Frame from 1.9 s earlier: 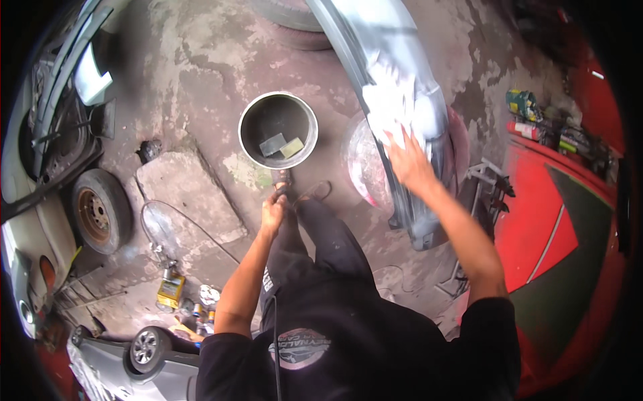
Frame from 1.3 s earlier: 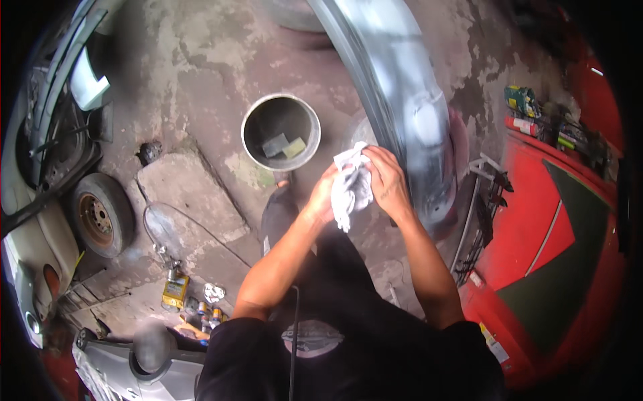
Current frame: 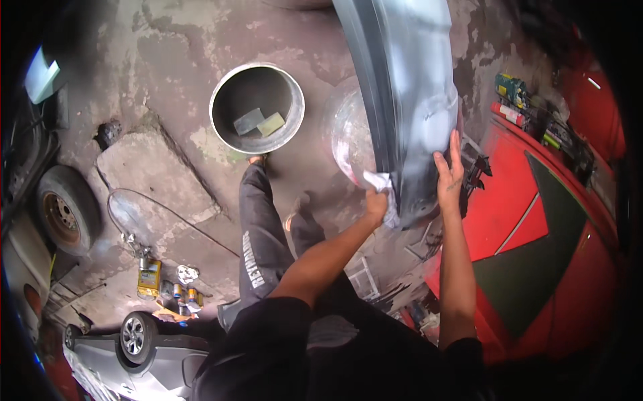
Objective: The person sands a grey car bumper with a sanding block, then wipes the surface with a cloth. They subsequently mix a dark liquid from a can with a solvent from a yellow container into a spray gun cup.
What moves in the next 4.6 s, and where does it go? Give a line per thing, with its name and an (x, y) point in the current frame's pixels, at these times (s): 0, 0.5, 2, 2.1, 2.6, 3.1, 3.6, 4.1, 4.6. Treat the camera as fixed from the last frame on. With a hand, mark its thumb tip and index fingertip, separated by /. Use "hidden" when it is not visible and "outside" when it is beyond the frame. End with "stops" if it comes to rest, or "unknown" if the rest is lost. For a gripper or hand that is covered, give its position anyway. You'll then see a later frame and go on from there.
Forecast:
white cloth: (384, 193) (364, 80) (400, 199) (394, 189) (423, 58) (421, 43) (411, 5) (416, 60) (404, 2)
left hand: (384, 189)/(379, 178) (373, 102)/(367, 85) (395, 217)/(405, 209) (388, 206)/(402, 199) (413, 97)/(429, 79) (414, 72)/(412, 60) (408, 22)/(414, 16) (417, 94)/(419, 85) (399, 17)/(404, 21)
right hand: (435, 162)/(451, 140) (429, 162)/(451, 140) (436, 201)/(443, 187) (423, 211)/(432, 197) (414, 203)/(422, 192) (414, 204)/(420, 195) (412, 201)/(418, 192) (415, 201)/(420, 192) (409, 204)/(415, 196)

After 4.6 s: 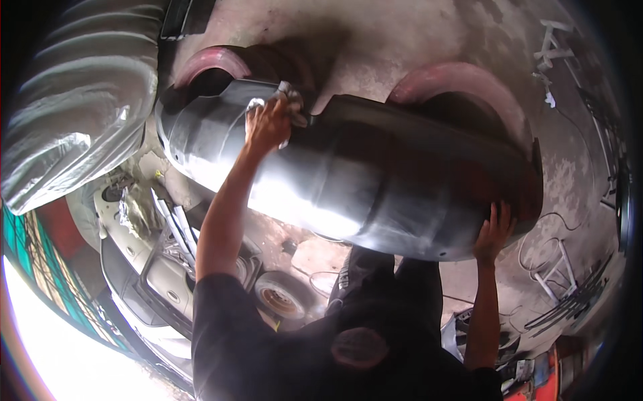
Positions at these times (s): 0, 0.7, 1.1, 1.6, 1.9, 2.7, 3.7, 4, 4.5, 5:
white cloth: (276, 108) (325, 96) (389, 100) (445, 175) (271, 133) (289, 204) (431, 250) (338, 203) (365, 236) (204, 138)
left hand: (292, 116)/(301, 107) (322, 117)/(331, 100) (387, 119)/(394, 105) (445, 204)/(455, 183) (296, 154)/(294, 136) (321, 211)/(308, 199) (420, 267)/(431, 254) (347, 235)/(351, 223) (312, 276)/(303, 257) (242, 265)/(244, 259)
right hand: (488, 222)/(496, 204) (494, 226)/(503, 209) (495, 223)/(504, 207) (493, 218)/(501, 202) (492, 212)/(498, 197) (487, 201)/(494, 187) (490, 249)/(501, 235) (462, 271)/(469, 255) (368, 246)/(362, 231) (213, 165)/(202, 150)

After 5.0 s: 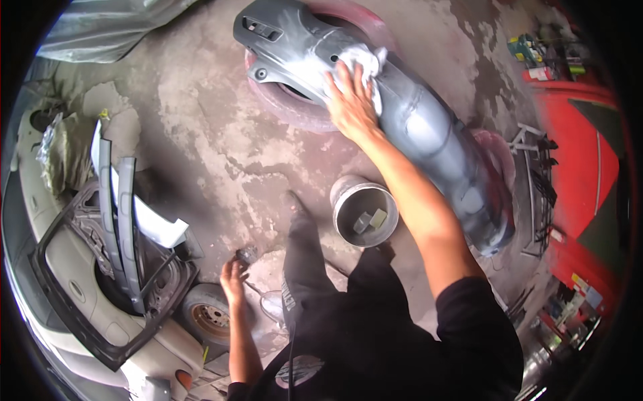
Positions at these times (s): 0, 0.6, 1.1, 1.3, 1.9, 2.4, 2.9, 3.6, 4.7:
white cloth: (360, 70) (333, 74) (314, 90) (410, 170) (371, 121) (344, 97) (278, 55) (284, 36) (307, 19)
left hand: (239, 265)/(238, 258) (246, 290)/(248, 287) (251, 299)/(254, 296) (261, 294)/(264, 291) (244, 292)/(248, 288) (261, 306)/(264, 303) (245, 285)/(248, 282) (221, 142)/(224, 141) (245, 60)/(246, 62)
right hand: (332, 103)/(332, 78) (331, 104)/(314, 94) (324, 117)/(313, 103) (413, 191)/(409, 181) (378, 149)/(380, 138) (355, 123)/(355, 117) (280, 73)/(271, 57) (299, 53)/(290, 37) (306, 31)/(317, 22)

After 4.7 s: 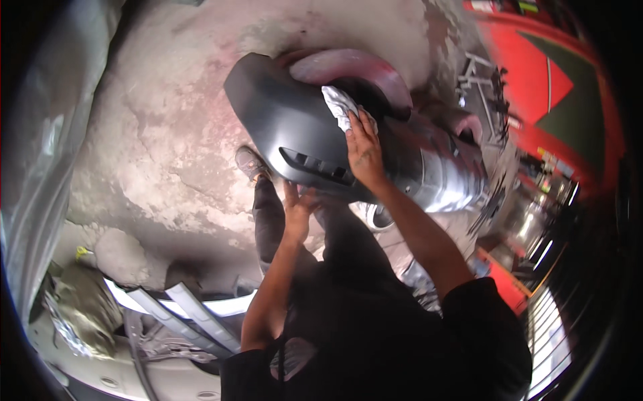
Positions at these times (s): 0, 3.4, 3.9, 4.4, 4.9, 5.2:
white cloth: (345, 107) (446, 210) (444, 150) (452, 165) (448, 193) (458, 198)
left hand: (311, 191)/(288, 172) (294, 167)/(282, 167) (307, 173)/(297, 171) (308, 172)/(282, 174) (307, 168)/(282, 170) (293, 161)/(273, 165)
right hand: (355, 132)/(361, 115) (429, 200)/(443, 204) (435, 159)/(434, 152) (442, 169)/(444, 163) (447, 197)/(458, 192) (445, 198)/(450, 202)

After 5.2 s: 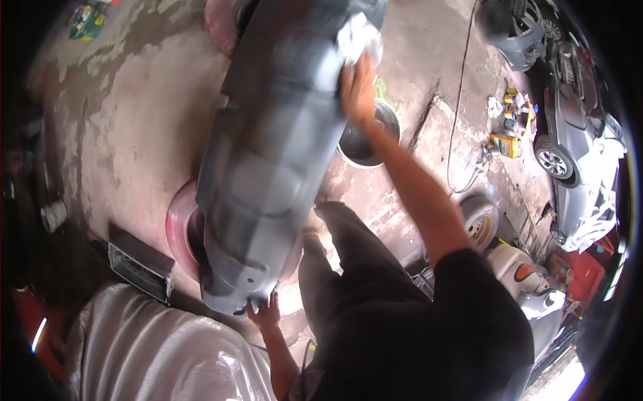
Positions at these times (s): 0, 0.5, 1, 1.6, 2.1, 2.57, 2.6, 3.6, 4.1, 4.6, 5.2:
white cloth: (359, 41) (357, 87) (279, 260) (277, 269) (246, 309) (213, 255) (211, 260) (209, 238) (232, 289) (233, 313) (224, 222)
left hand: (245, 299)/(257, 289) (243, 300)/(260, 298) (249, 299)/(258, 297) (254, 328)/(252, 321) (234, 314)/(235, 306) (223, 265)/(210, 257) (219, 270)/(206, 262) (215, 244)/(217, 239) (241, 292)/(240, 289) (245, 320)/(237, 314) (256, 212)/(243, 199)
right hand: (351, 77)/(365, 59) (364, 83)/(349, 79) (282, 251)/(278, 247) (273, 290)/(270, 286) (285, 295)/(277, 287) (300, 247)/(306, 222) (299, 247)/(305, 222) (320, 242)/(338, 212) (308, 222)/(325, 196) (323, 230)/(328, 191) (298, 255)/(294, 239)

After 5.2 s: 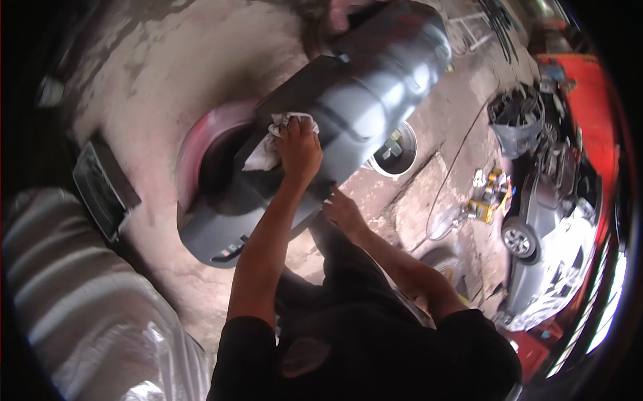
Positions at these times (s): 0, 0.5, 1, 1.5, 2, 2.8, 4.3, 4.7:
white cloth: (276, 139) (302, 146) (335, 138) (379, 89) (272, 214) (259, 219) (431, 53) (411, 51)
left hand: (316, 142)/(312, 124) (330, 178)/(341, 167) (324, 183)/(328, 174) (353, 128)/(360, 122) (273, 236)/(270, 235) (254, 234)/(256, 230) (434, 68)/(435, 64) (424, 68)/(420, 51)
right hand: (327, 206)/(325, 192) (348, 221)/(346, 213) (357, 301)/(356, 297) (355, 312)/(353, 307) (354, 310)/(350, 306) (345, 321)/(343, 316) (477, 221)/(472, 218) (480, 200)/(476, 198)

